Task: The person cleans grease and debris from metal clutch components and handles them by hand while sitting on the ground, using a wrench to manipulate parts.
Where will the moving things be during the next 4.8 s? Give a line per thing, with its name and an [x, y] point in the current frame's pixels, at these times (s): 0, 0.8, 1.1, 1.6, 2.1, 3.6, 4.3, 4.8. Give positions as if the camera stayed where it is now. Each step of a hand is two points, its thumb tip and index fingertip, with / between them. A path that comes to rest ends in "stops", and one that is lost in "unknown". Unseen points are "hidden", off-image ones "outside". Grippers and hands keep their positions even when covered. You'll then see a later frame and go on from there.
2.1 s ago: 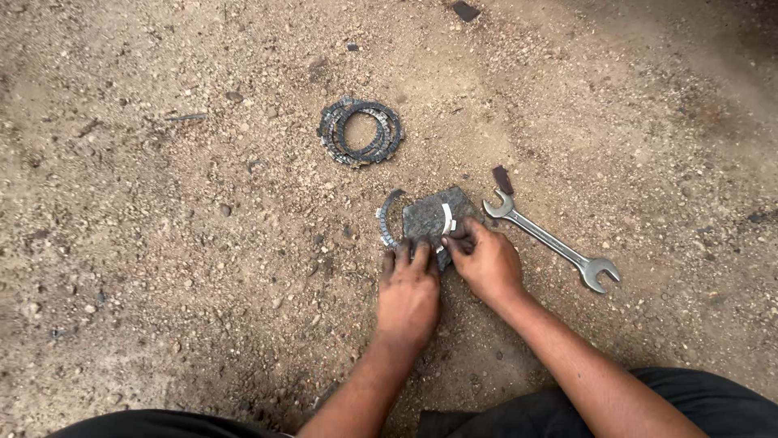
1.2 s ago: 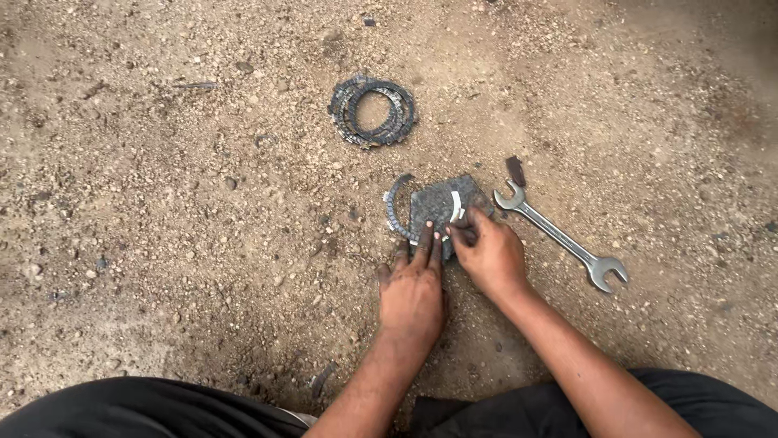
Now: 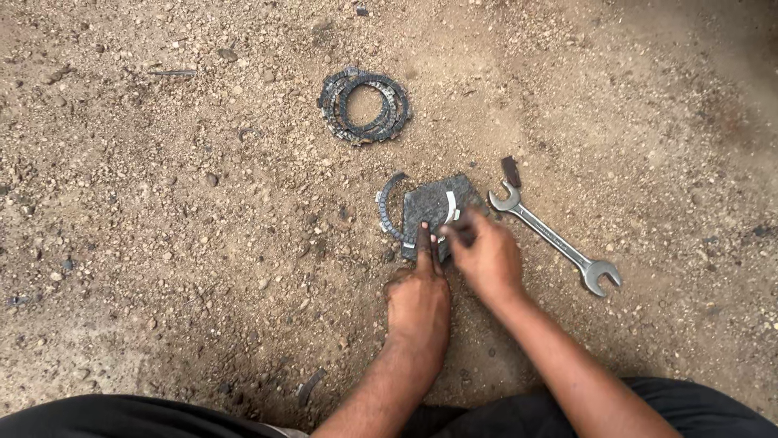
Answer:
folded piece of dark sandpaper: [461, 231] [456, 229] [465, 225] [459, 236] [475, 214] [456, 233] [457, 232] [449, 232]
left hand: [422, 300]/[429, 244] [427, 306]/[430, 258] [428, 308]/[432, 264] [430, 305]/[434, 253] [430, 304]/[427, 260] [428, 302]/[435, 254] [435, 306]/[435, 249] [437, 298]/[434, 247]
right hand: [449, 232]/[455, 227] [451, 228]/[461, 209] [455, 228]/[461, 217] [454, 234]/[463, 222] [464, 221]/[476, 208] [448, 228]/[454, 217] [455, 226]/[463, 214] [454, 224]/[461, 220]

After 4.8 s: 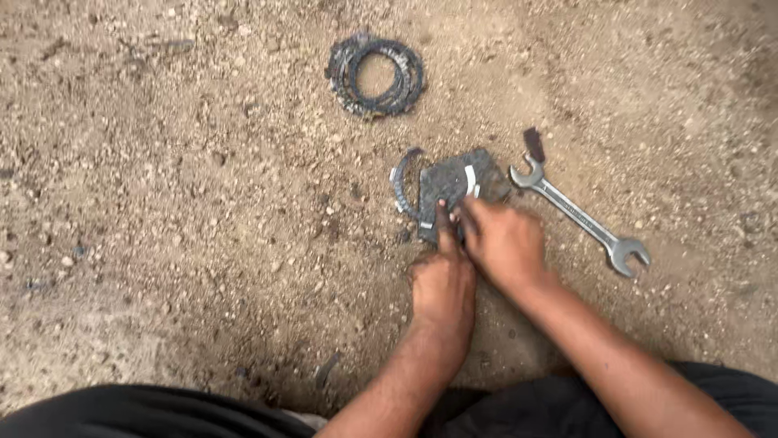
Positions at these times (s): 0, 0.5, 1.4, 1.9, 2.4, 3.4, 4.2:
folded piece of dark sandpaper: [464, 214] [475, 207] [483, 203] [517, 201] [530, 189] [489, 198] [490, 213]
left hand: [451, 282]/[449, 230] [451, 286]/[446, 235] [465, 267]/[457, 213] [460, 265]/[460, 219] [457, 253]/[464, 216] [450, 265]/[470, 207] [494, 282]/[458, 222]
right hand: [470, 206]/[477, 201] [476, 199]/[481, 186] [483, 211]/[482, 192] [506, 184]/[492, 175] [528, 178]/[512, 165] [496, 222]/[498, 193] [486, 220]/[487, 201]

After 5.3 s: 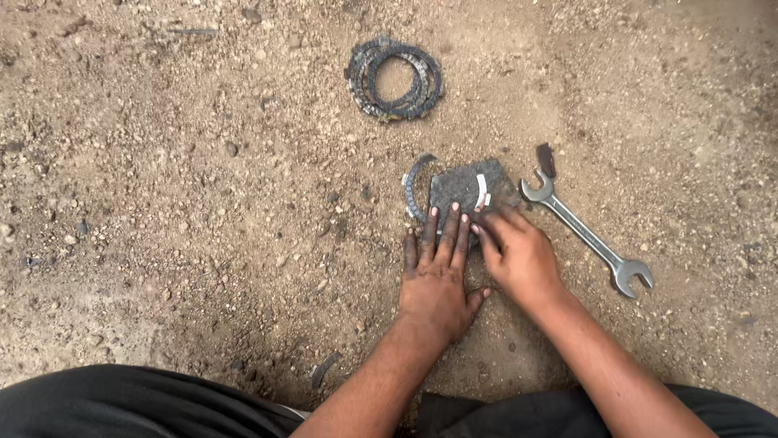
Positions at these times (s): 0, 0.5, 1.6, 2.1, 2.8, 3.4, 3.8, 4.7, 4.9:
broken C-shaped clutch plate: [417, 214] [419, 212] [432, 203] [434, 204] [436, 206] [436, 212] [437, 205] stops
folded piece of dark sandpaper: [485, 229] [487, 224] [498, 213] [505, 208] [489, 230] [477, 232] [500, 211] [497, 213] [499, 221]
left hand: [487, 288]/[468, 217] [490, 288]/[466, 216] [465, 214]/[413, 188] [464, 213]/[419, 185] [463, 218]/[427, 189] [460, 220]/[422, 195] [459, 222]/[422, 195] [452, 215]/[427, 194] [457, 214]/[426, 193]

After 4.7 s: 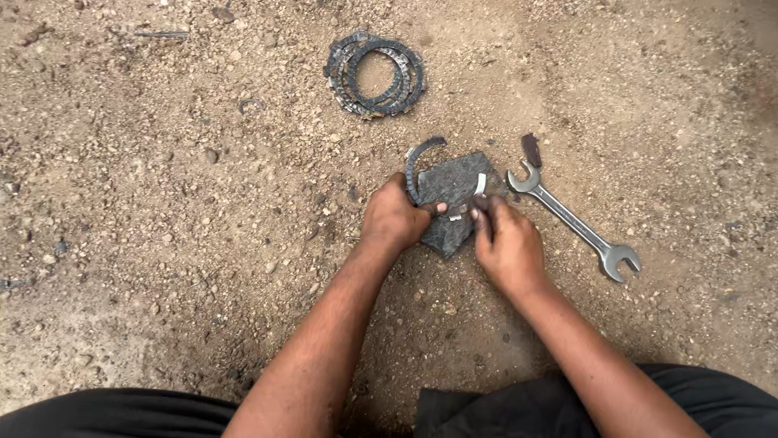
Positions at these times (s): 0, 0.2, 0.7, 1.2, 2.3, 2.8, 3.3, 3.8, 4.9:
folded piece of dark sandpaper: [480, 209] [482, 217] [480, 213] [475, 215] [490, 210] [470, 221] [519, 190] [491, 211] [492, 211]
left hand: [436, 215]/[409, 194] [441, 213]/[408, 193] [438, 210]/[409, 191] [436, 213]/[405, 185] [440, 213]/[405, 187] [438, 213]/[404, 193] [441, 217]/[403, 203] [448, 216]/[400, 215] [450, 221]/[406, 219]
right hand: [475, 224]/[476, 208] [476, 229]/[482, 213] [473, 223]/[472, 211] [469, 218]/[469, 205] [482, 223]/[481, 210] [470, 226]/[473, 210] [512, 195]/[514, 183] [472, 214]/[481, 221] [471, 215]/[481, 218]

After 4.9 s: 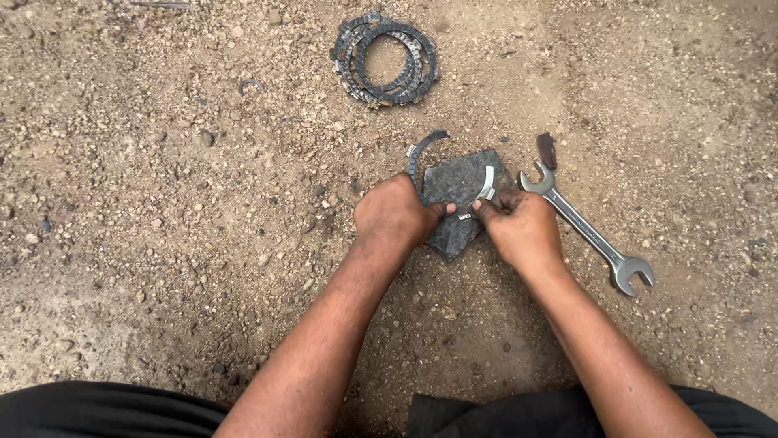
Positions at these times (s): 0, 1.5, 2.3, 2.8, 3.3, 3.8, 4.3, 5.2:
folded piece of dark sandpaper: [497, 204] [487, 197] [535, 174] [517, 181] [508, 185] [501, 197] [511, 195] [504, 198]
left hand: [454, 212]/[407, 208] [451, 209]/[406, 210] [452, 214]/[406, 215] [426, 201]/[442, 158] [460, 210]/[450, 154] [466, 204]/[422, 113] [466, 213]/[417, 123] [459, 211]/[409, 129]
right hand: [476, 208]/[486, 212] [477, 196]/[490, 195] [518, 173]/[526, 180] [505, 184]/[515, 192] [493, 182]/[510, 175] [484, 198]/[497, 195] [497, 189]/[509, 198] [482, 197]/[500, 194]

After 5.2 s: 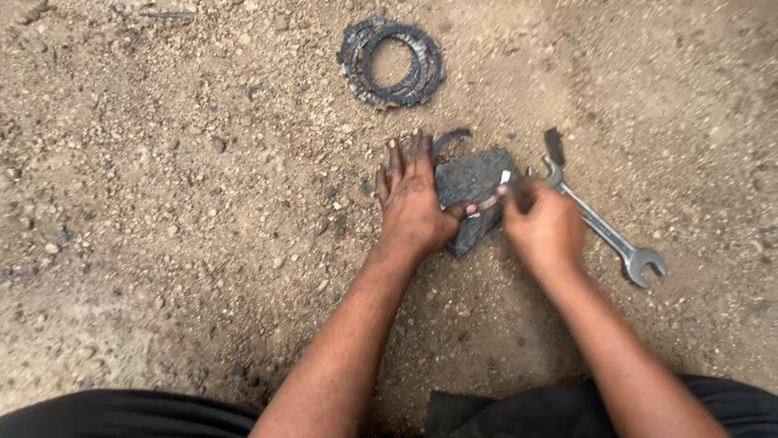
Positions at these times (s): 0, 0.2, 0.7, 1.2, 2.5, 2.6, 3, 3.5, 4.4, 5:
broken C-shaped clutch plate: [439, 202] [440, 202] [439, 203] [440, 205] [440, 194] [440, 196] [439, 194] [439, 196] [443, 188] [457, 192]
folded piece of dark sandpaper: [518, 196] [502, 204] [516, 194] [517, 194] [507, 192] [510, 188] [495, 193] [501, 195] [499, 188] [612, 141]
left hand: [474, 211]/[421, 129] [474, 210]/[423, 124] [472, 217]/[423, 130] [470, 217]/[421, 130] [467, 203]/[420, 128] [467, 206]/[418, 132] [469, 199]/[419, 126] [465, 203]/[418, 127] [471, 200]/[417, 130] [453, 194]/[423, 125]
right hand: [495, 196]/[513, 192] [495, 204]/[508, 196] [511, 193]/[523, 181] [502, 191]/[514, 194] [490, 191]/[502, 201] [497, 193]/[507, 195] [490, 187]/[502, 183] [493, 186]/[503, 180] [490, 191]/[500, 192] [601, 124]/[597, 149]

